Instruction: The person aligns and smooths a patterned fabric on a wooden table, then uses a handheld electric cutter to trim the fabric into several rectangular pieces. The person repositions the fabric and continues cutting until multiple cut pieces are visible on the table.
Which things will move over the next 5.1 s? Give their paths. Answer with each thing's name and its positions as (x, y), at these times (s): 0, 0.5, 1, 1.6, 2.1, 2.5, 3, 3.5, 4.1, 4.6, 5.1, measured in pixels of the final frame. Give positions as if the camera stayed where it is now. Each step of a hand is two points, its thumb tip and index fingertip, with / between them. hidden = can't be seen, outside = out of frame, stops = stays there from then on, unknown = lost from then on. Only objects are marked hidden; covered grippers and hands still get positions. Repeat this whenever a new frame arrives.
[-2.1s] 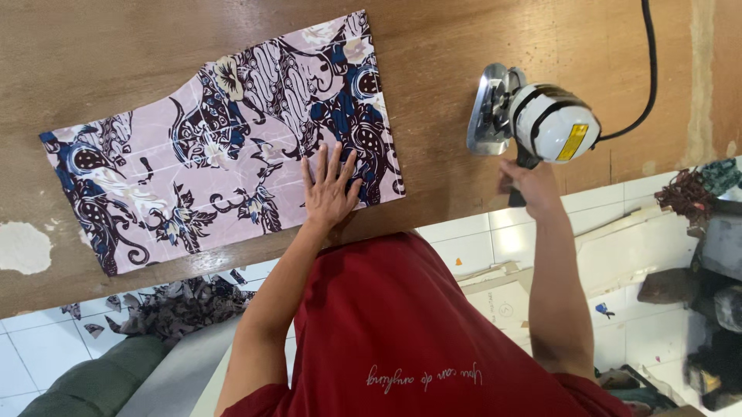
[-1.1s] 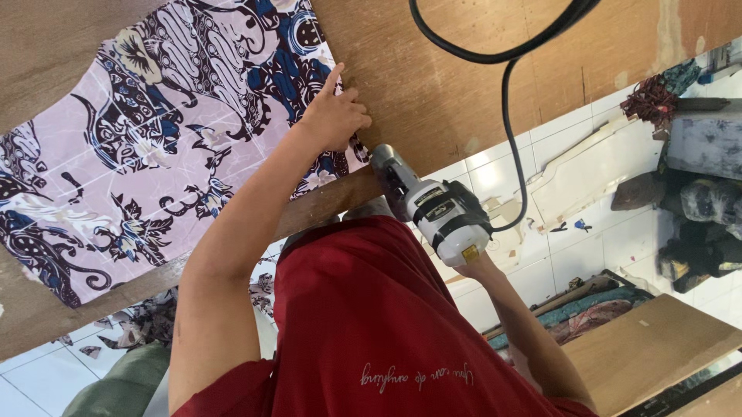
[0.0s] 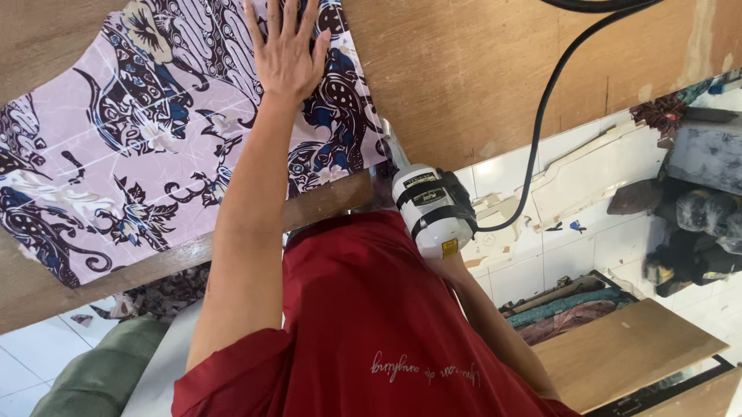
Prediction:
white electric fabric cutter: (427, 206) (421, 180) (412, 145) (401, 95) (388, 47) outside outside outside (422, 64) (437, 185) (386, 235)
large pink batik fabric panel: (191, 139) (180, 130) (164, 128) (136, 116) (122, 114) (119, 113) (91, 129) (91, 129) (107, 138) (129, 138) (92, 143)
thin batik edge trimming: hidden hidden hidden hidden (372, 122) (372, 122) (354, 81) (317, 192) hidden hidden hidden
left hand: (325, 31)/outside (323, 33)/outside (323, 34)/outside (322, 34)/outside (323, 31)/outside (325, 33)/outside (375, 90)/(368, 41) (291, 228)/(308, 219) (277, 209)/(279, 196) (325, 128)/(336, 122) (301, 105)/(325, 96)
right hand: (413, 237)/(414, 227) (400, 213)/(402, 204) (388, 182)/(390, 178) (374, 140)/(382, 147) (358, 100)/(360, 101) (347, 62)/(355, 66) outside outside (410, 125)/(424, 128) (414, 220)/(424, 208) (370, 269)/(376, 253)

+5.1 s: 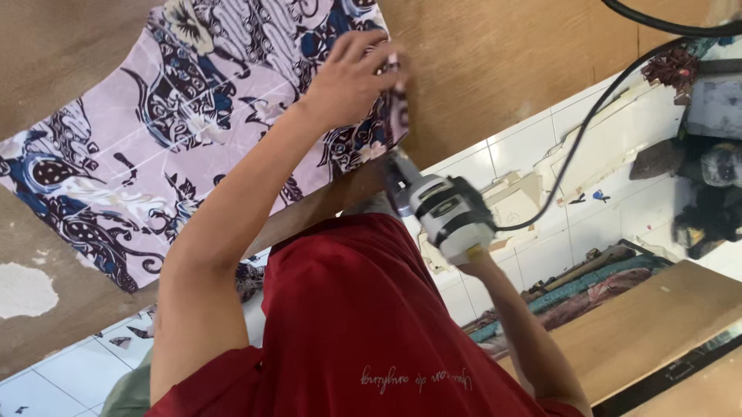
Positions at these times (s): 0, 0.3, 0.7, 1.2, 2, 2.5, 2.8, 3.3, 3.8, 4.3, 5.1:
white electric fabric cutter: (445, 213) (401, 230) (395, 228) (374, 197) (330, 97) outside outside outside outside outside (538, 59)
large pink batik fabric panel: (215, 133) (213, 140) (209, 143) (206, 145) (210, 143) (217, 137) (220, 130) (175, 157) stops
rectangular blue and pink batik piece: hidden hidden hidden hidden hidden (285, 62) (285, 62) (320, 28) (367, 33) (372, 107) (387, 81)
left hand: (366, 91)/(390, 79) (311, 149)/(301, 110) (311, 171)/(297, 137) (310, 174)/(296, 141) (314, 171)/(300, 140) (316, 170)/(303, 138) (315, 167)/(304, 137) (411, 140)/(402, 118) (402, 156)/(402, 136) (388, 77)/(386, 43) (406, 42)/(389, 2)
right hand: (433, 248)/(436, 232) (402, 263)/(403, 249) (388, 256)/(389, 244) (367, 229)/(367, 219) (324, 148)/(329, 146) (275, 53)/(306, 24) outside outside outside (547, 33)/(573, 35) (559, 102)/(546, 81)

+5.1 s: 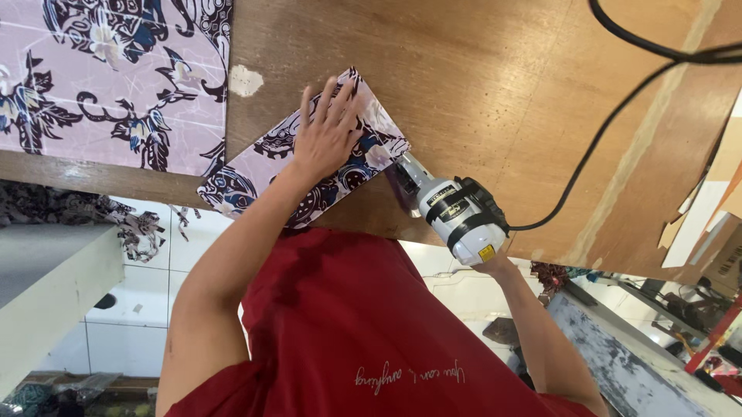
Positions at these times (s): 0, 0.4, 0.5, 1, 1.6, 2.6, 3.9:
white electric fabric cutter: (454, 213) (453, 206) (451, 202) (423, 165) (382, 111) outside outside
rectangular blue and pink batik piece: (307, 156) (308, 158) (307, 158) (301, 161) (304, 162) (270, 169) (172, 134)
small batik end scrap: hidden hidden hidden hidden hidden (314, 216) (10, 357)
left hand: (360, 133)/(363, 96) (358, 139)/(345, 100) (358, 139)/(346, 100) (357, 140)/(345, 102) (359, 138)/(347, 101) (307, 213)/(316, 198) outside
right hand: (455, 253)/(455, 231) (450, 243)/(449, 223) (447, 237)/(446, 217) (421, 200)/(421, 178) (388, 148)/(387, 120) (408, 7)/outside (179, 85)/(184, 63)

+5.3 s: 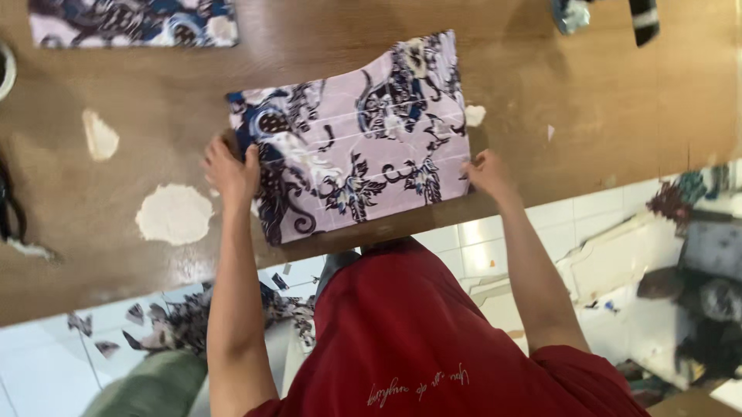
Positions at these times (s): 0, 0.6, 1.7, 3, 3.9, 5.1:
white electric fabric cutter: (605, 14) (605, 14) (721, 6) (553, 226) (552, 204) (563, 90)
large pink batik fabric panel: (354, 145) (360, 121) (393, 88) (431, 127) (429, 132) (418, 111)
left hand: (252, 151)/(220, 138) (300, 30)/outside (413, 213)/(414, 197) (437, 199)/(430, 177) (435, 183)/(429, 159) (433, 181)/(427, 156)
right hand: (463, 166)/(476, 160) (433, 244)/(436, 242) (575, 100)/(581, 100) (485, 298)/(487, 280) (477, 275)/(472, 268) (464, 171)/(463, 171)

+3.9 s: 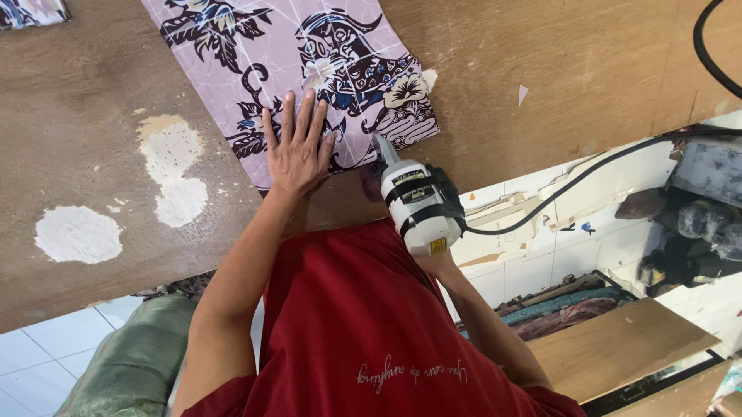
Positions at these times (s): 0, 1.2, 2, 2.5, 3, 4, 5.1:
white electric fabric cutter: (417, 203) (392, 70) outside hidden hidden (493, 46) (441, 197)
large pink batik fabric panel: (296, 64) (260, 30) (246, 24) (234, 30) (176, 93) (176, 93) (255, 39)
curved batik offcut: hidden hidden outside outside (230, 55) outside hidden
left hand: (333, 134)/(321, 101) (330, 133)/(316, 96) (331, 132)/(319, 97) (340, 125)/(317, 76) (352, 142)/(371, 126) (161, 384)/(150, 368) (303, 154)/(301, 148)
right hand: (408, 239)/(403, 231) (361, 120)/(365, 118) outside unknown

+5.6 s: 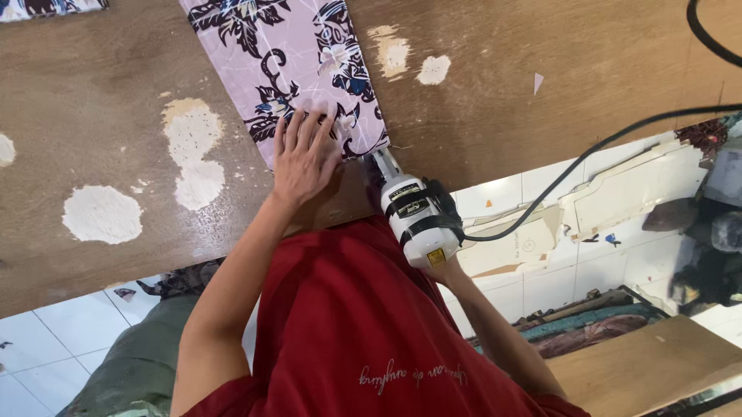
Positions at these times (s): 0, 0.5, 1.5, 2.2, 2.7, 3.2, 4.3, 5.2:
white electric fabric cutter: (415, 215) (419, 199) (384, 91) outside outside outside (505, 166) (528, 119)
large pink batik fabric panel: (292, 64) (295, 67) (260, 36) (243, 20) (236, 17) (241, 23) (264, 25) (265, 116)
long narrow batik strip: hidden hidden hidden (353, 15) (353, 15) (353, 15) (353, 15) (350, 69)
left hand: (338, 152)/(330, 118) (344, 129)/(333, 94) (340, 129)/(326, 92) (337, 124)/(325, 89) (337, 126)/(325, 90) (342, 130)/(332, 93) (356, 130)/(354, 108) (392, 194)/(396, 176)
right hand: (409, 254)/(409, 240) (402, 236)/(400, 227) (359, 139)/(364, 129) (320, 55)/(342, 28) outside outside (477, 199)/(486, 212) (544, 153)/(538, 133)

